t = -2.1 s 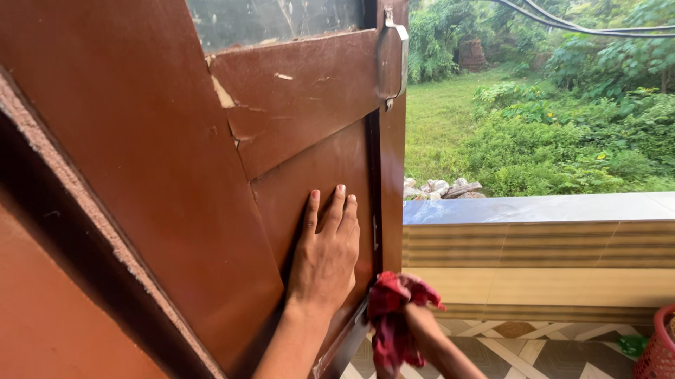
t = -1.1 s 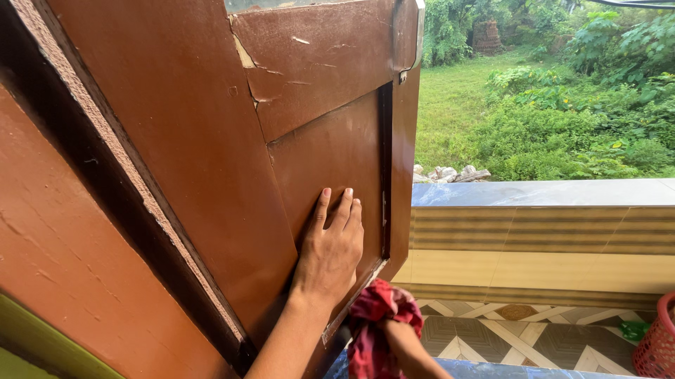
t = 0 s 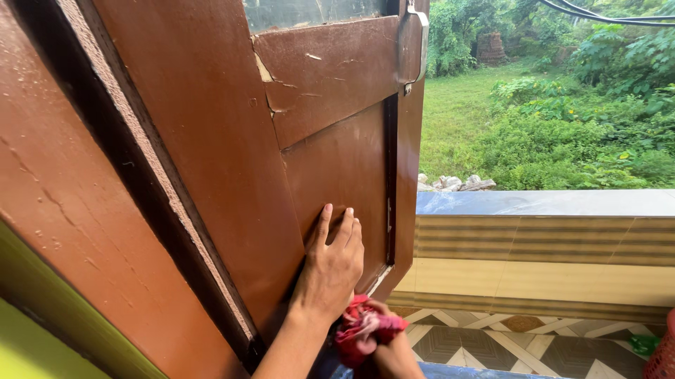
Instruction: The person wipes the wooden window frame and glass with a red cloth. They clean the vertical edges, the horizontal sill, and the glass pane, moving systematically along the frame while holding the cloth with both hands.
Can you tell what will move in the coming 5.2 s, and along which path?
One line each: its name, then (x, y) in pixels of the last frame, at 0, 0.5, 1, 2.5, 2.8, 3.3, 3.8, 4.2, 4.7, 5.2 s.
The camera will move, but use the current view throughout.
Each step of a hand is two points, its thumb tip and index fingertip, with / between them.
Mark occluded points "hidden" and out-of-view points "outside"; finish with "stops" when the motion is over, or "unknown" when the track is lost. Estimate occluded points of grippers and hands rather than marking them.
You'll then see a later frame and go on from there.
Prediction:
red cloth: (364, 328) (357, 345) (344, 368) outside outside outside outside outside outside outside
left hand: (346, 263)/(350, 233) (338, 270)/(342, 240) (340, 280)/(342, 247) outside/(319, 361) outside outside outside outside outside outside
right hand: (363, 337)/(365, 306) (355, 330)/(353, 316) (330, 356)/(328, 339) outside outside outside outside outside outside outside

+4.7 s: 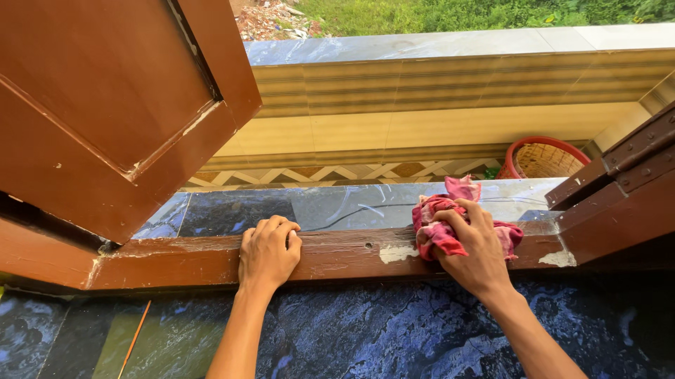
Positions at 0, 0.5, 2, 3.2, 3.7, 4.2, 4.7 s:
red cloth: (450, 223) (470, 222) (602, 158) outside outside outside hidden
left hand: (295, 232)/(296, 229) (366, 223)/(365, 220) (408, 225)/(410, 217) outside outside outside outside
right hand: (436, 241)/(436, 215) (456, 242)/(457, 217) (609, 206)/(591, 149) outside outside outside unknown

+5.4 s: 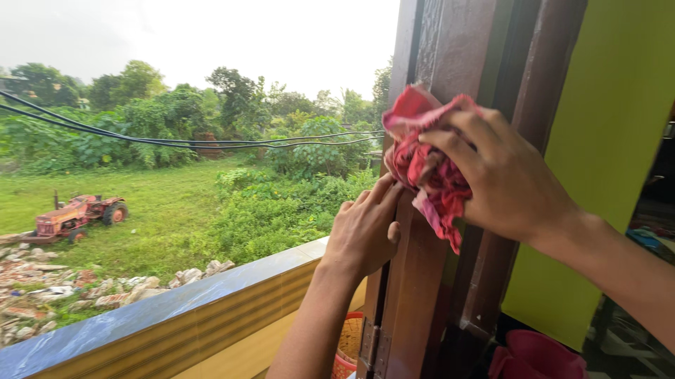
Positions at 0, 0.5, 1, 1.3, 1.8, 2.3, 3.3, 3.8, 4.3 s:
red cloth: (430, 156) (430, 130) (424, 123) (428, 71) (423, 60) (413, 63) (405, 48) (402, 28) outside
left hand: (396, 229)/(400, 180) (396, 224)/(401, 180) (394, 198)/(396, 154) (393, 186)/(394, 142) (390, 176)/(388, 133) (387, 173)/(386, 126) (378, 153)/(379, 103) (381, 134)/(380, 93) (385, 114)/(389, 61)
right hand: (432, 193)/(428, 133) (432, 166)/(435, 102) (430, 160)/(426, 97) (438, 109)/(436, 50) (434, 95)/(426, 27) (424, 99)/(410, 33) (419, 80)/(399, 24) (413, 65)/(396, 1) (429, 5)/outside

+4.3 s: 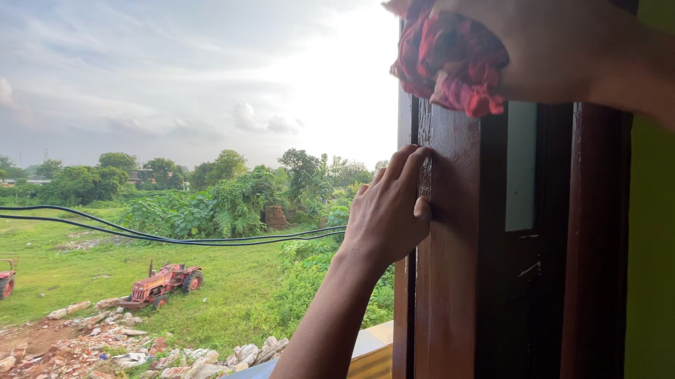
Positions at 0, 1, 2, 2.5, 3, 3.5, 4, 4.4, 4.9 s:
red cloth: (447, 53) (457, 82) (423, 87) (420, 140) (414, 135) (411, 162) (419, 210) (425, 169) (432, 230)
left hand: (421, 206)/(424, 148) (427, 189)/(426, 143) (411, 237)/(411, 170) (413, 274)/(409, 208) (406, 283)/(403, 218) (405, 290)/(402, 220) (417, 293)/(407, 229) (419, 306)/(413, 237) (427, 308)/(416, 244)
right hand: (470, 88)/(450, 26) (465, 111)/(426, 53) (441, 118)/(411, 75) (442, 174)/(407, 118) (433, 158)/(400, 108) (430, 182)/(391, 136) (441, 229)/(402, 184) (442, 190)/(413, 141) (460, 244)/(416, 202)

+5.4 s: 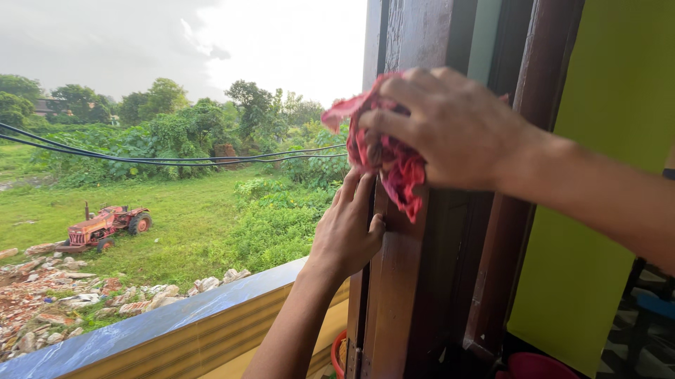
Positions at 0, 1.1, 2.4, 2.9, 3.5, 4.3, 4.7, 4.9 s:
red cloth: (382, 143) (385, 148) (371, 240) (368, 227) (365, 239) (364, 268) (373, 258) (369, 289)
left hand: (378, 219)/(369, 163) (379, 254)/(373, 198) (374, 295)/(364, 236) (370, 302)/(363, 249) (368, 325)/(365, 272) (369, 334)/(365, 287) (367, 352)/(372, 317) (367, 350)/(366, 310)
right hand: (406, 157)/(369, 118) (399, 165)/(375, 125) (386, 262)/(357, 218) (385, 240)/(357, 209) (379, 256)/(359, 228) (377, 287)/(356, 258) (389, 270)/(367, 240) (388, 306)/(363, 279)

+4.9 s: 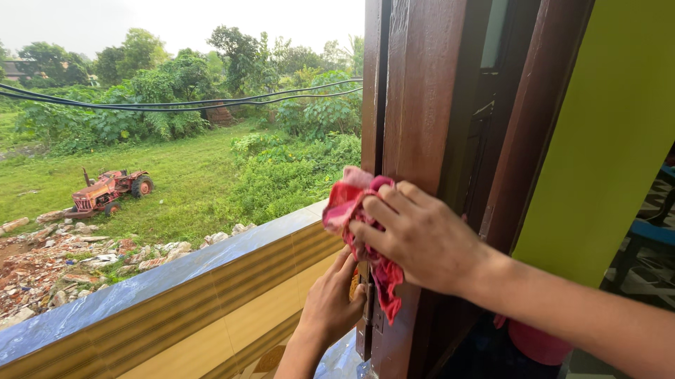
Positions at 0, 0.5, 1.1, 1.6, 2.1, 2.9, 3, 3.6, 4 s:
red cloth: (363, 230) (365, 232) (356, 272) (356, 283) (352, 276) (348, 298) (347, 296) (340, 304) (342, 321)
left hand: (364, 289)/(362, 253) (365, 295)/(362, 256) (354, 316)/(355, 298) (364, 327)/(363, 298) (373, 346)/(362, 304) (368, 374)/(365, 329) (368, 376)/(362, 328) outside/(364, 336) outside/(366, 357)
right hand: (383, 245)/(357, 221) (382, 241)/(362, 218) (373, 290)/(360, 258) (376, 300)/(362, 281) (373, 295)/(352, 272) (361, 314)/(350, 299) (365, 303)/(348, 287) (360, 315)/(347, 302) (350, 337)/(340, 321)

